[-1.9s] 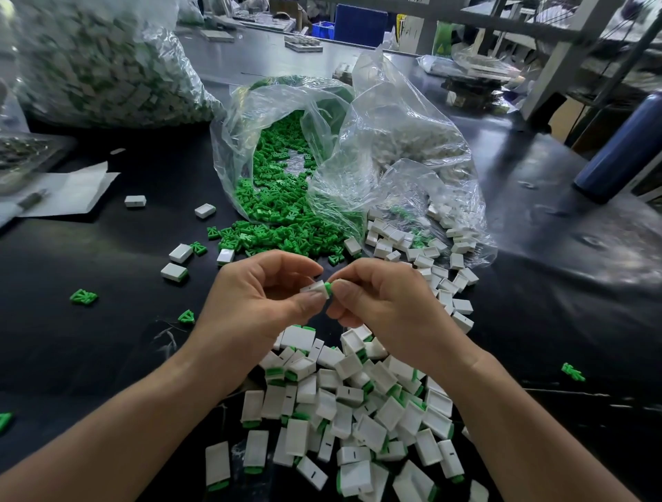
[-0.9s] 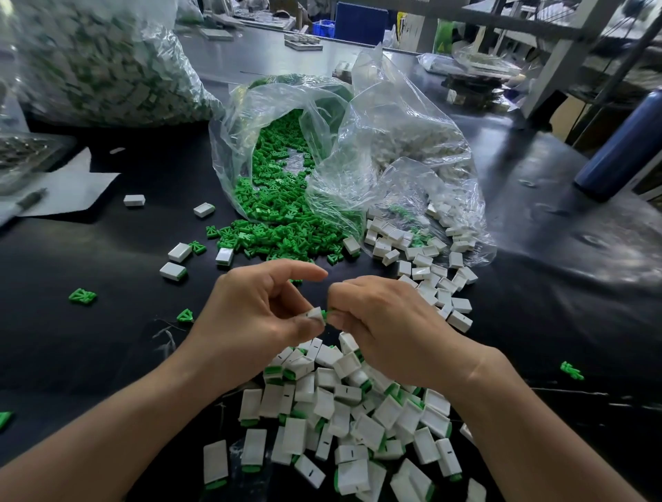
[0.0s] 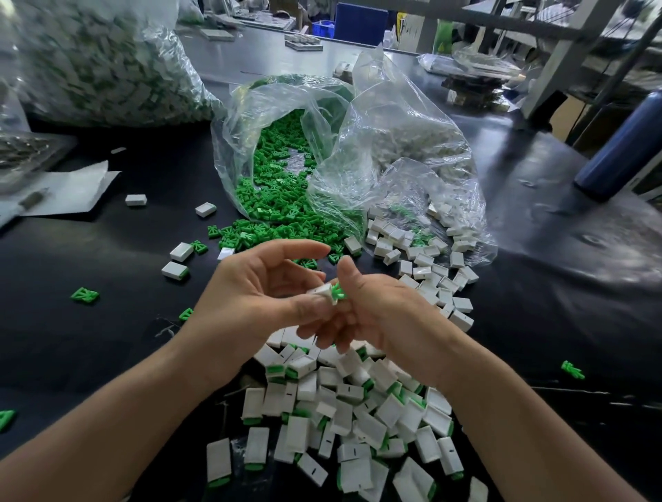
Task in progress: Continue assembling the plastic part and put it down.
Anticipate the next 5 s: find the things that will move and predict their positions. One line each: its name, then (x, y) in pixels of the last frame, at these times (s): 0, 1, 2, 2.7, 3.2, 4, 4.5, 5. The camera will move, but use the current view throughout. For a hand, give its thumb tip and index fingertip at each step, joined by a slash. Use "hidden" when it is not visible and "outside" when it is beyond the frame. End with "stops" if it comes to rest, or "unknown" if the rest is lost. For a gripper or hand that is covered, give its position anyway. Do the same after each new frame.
left hand: (331, 314)/(336, 253) (338, 303)/(339, 251) (325, 294)/(342, 253) (326, 294)/(336, 238) (322, 292)/(331, 236) (325, 295)/(331, 234) (322, 295)/(328, 229) (322, 296)/(325, 227)
right hand: (337, 262)/(304, 323) (321, 264)/(274, 317) (329, 263)/(310, 314) (317, 270)/(285, 291) (316, 265)/(283, 276) (317, 264)/(284, 276) (313, 264)/(278, 276) (313, 266)/(273, 290)

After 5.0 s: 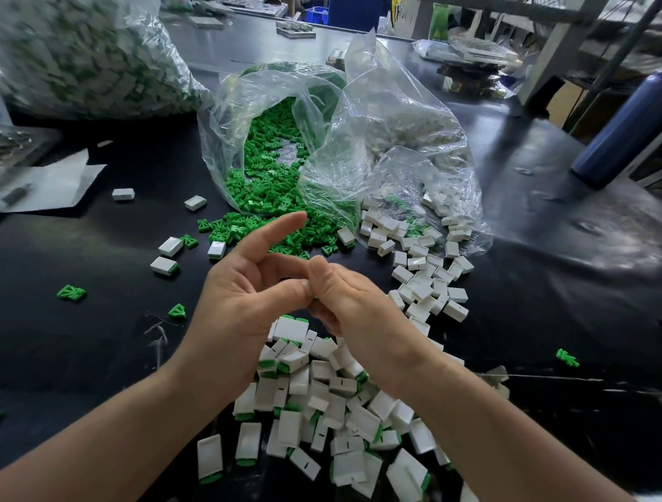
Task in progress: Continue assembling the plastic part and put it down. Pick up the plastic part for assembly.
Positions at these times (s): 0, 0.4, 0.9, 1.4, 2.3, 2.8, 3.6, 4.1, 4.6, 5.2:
white plastic shell: hidden hidden hidden hidden hidden (371, 247) (305, 280) (303, 279) (302, 265) (305, 271)
left hand: (312, 289)/(315, 218) (316, 294)/(313, 215) (335, 287)/(312, 213) (326, 294)/(311, 225) (312, 269)/(319, 259) (304, 267)/(305, 251) (313, 277)/(309, 268) (308, 278)/(310, 275) (309, 265)/(308, 250) (319, 277)/(318, 262)
right hand: (303, 259)/(263, 284) (305, 259)/(275, 286) (326, 230)/(308, 307) (314, 271)/(315, 278) (394, 250)/(379, 220) (370, 240)/(369, 234) (311, 278)/(312, 279) (328, 271)/(325, 274) (333, 276)/(311, 256) (346, 250)/(339, 258)

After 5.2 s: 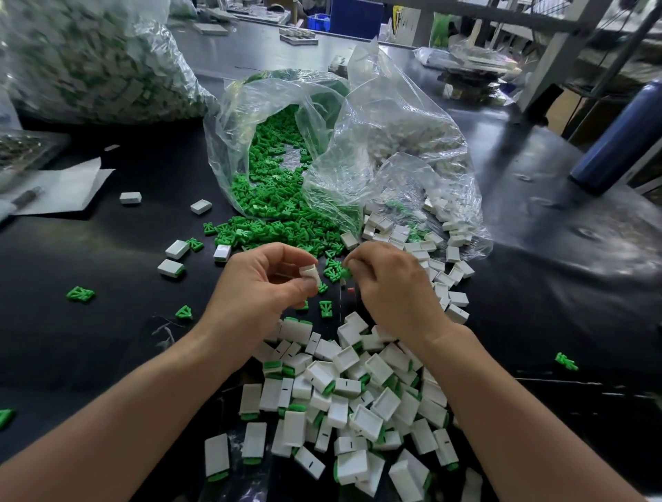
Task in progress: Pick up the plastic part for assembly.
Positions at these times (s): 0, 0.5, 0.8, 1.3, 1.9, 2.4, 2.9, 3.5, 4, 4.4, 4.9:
white plastic shell: (309, 274) (319, 281) (323, 284) (319, 279) (317, 285) (317, 303) (321, 284) (325, 277) (323, 273) (324, 284) (323, 295)
green plastic insert: hidden (342, 265) (331, 278) (330, 274) (328, 285) (327, 305) (335, 281) (332, 272) (332, 270) (323, 274) (323, 285)
left hand: (322, 280)/(322, 266) (333, 290)/(333, 277) (337, 293)/(334, 266) (333, 288)/(329, 259) (330, 294)/(327, 259) (332, 312)/(336, 269) (332, 295)/(327, 247) (339, 305)/(329, 244) (328, 283)/(328, 242) (319, 282)/(322, 242) (321, 291)/(327, 248)
right hand: (348, 254)/(342, 262) (339, 252)/(339, 268) (326, 264)/(326, 277) (322, 274)/(319, 277) (327, 280)/(339, 301) (323, 294)/(335, 304) (345, 248)/(333, 302) (334, 239)/(299, 299) (333, 244)/(312, 299) (327, 255)/(309, 302) (318, 256)/(313, 309)

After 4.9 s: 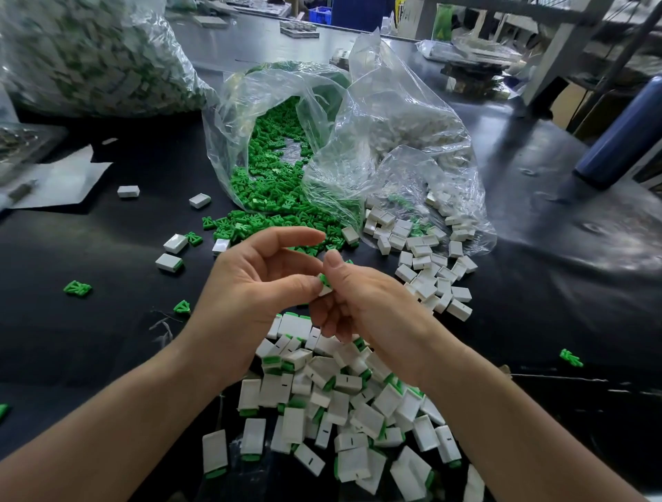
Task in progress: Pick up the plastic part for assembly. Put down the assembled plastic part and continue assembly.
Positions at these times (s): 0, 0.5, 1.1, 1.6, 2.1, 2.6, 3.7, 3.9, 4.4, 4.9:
white plastic shell: (324, 289) hidden hidden (324, 279) (332, 456) stops
green plastic insert: (324, 279) hidden hidden (328, 267) (334, 341) (343, 438) stops
green plastic insert: (327, 303) (327, 303) (327, 303) (327, 303) (327, 303) (327, 303) (325, 311) (326, 314) (344, 272) (336, 260)
left hand: (321, 285)/(328, 241) (322, 288)/(330, 242) (321, 289)/(328, 237) (321, 278)/(318, 235) (322, 265)/(330, 257) (310, 253)/(320, 250) (307, 276)/(313, 256) (316, 280)/(315, 260) (318, 287)/(315, 264) (329, 285)/(335, 268)
right hand: (318, 250)/(313, 304) (310, 252)/(314, 297) (312, 250)/(313, 290) (341, 235)/(334, 286) (367, 243)/(364, 252) (368, 248)/(366, 242) (318, 292)/(312, 286) (320, 299)/(321, 293) (339, 266)/(331, 257) (333, 258)/(328, 250)

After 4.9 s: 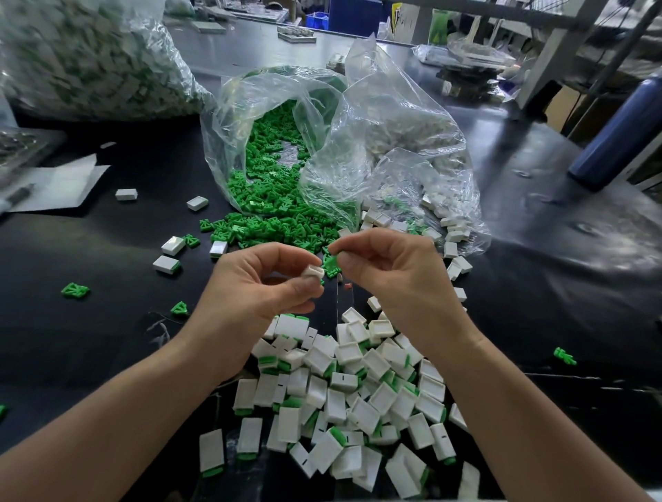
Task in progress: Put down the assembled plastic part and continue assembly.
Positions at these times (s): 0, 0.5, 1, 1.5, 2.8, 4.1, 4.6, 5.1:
white plastic shell: (313, 273) (313, 277) (314, 284) (308, 295) (315, 278) (319, 288) (314, 286) hidden
green plastic insert: (331, 260) (322, 273) (323, 282) (318, 296) (324, 274) (320, 279) hidden hidden
left hand: (324, 285)/(330, 268) (325, 285)/(325, 273) (323, 295)/(322, 262) (318, 303)/(325, 254) (323, 291)/(328, 237) (319, 285)/(332, 239) (314, 286)/(326, 236) (314, 287)/(323, 235)
right hand: (328, 259)/(323, 250) (319, 269)/(314, 265) (323, 278)/(337, 302) (316, 289)/(331, 302) (330, 243)/(298, 306) (312, 251)/(306, 309) (310, 253)/(288, 313) (303, 257)/(289, 306)

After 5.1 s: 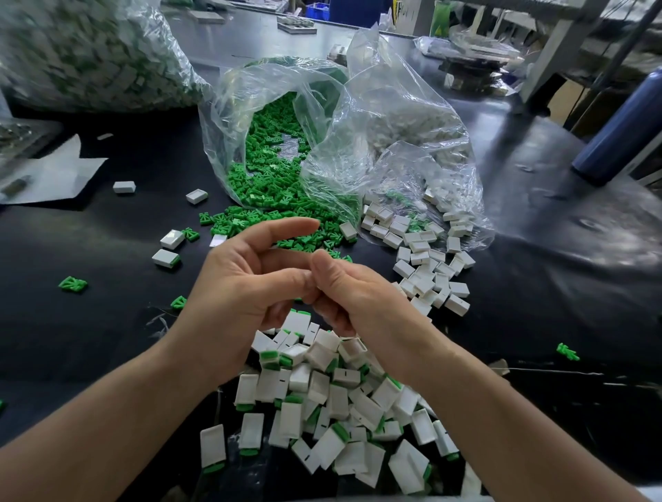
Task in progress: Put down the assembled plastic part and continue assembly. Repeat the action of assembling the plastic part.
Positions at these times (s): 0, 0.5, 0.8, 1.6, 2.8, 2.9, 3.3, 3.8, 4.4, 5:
white plastic shell: hidden hidden hidden (324, 283) (356, 353) stops
green plastic insert: hidden hidden hidden (330, 271) (354, 336) stops
white plastic shell: hidden hidden hidden hidden hidden hidden (350, 256) (324, 278) (312, 270) (313, 272)
left hand: (317, 282)/(326, 229) (321, 283)/(324, 231) (318, 286)/(324, 232) (326, 276)/(324, 225) (305, 257)/(315, 248) (305, 256)/(312, 248) (326, 283)/(319, 245) (332, 283)/(331, 262) (324, 279)/(317, 242) (327, 277)/(331, 260)
right hand: (305, 251)/(290, 301) (304, 252)/(278, 272) (303, 254)/(280, 272) (347, 224)/(310, 311) (398, 242)/(404, 237) (396, 244)/(408, 238) (346, 247)/(350, 245) (314, 269)/(317, 279) (346, 257)/(339, 245) (325, 262)/(325, 254)

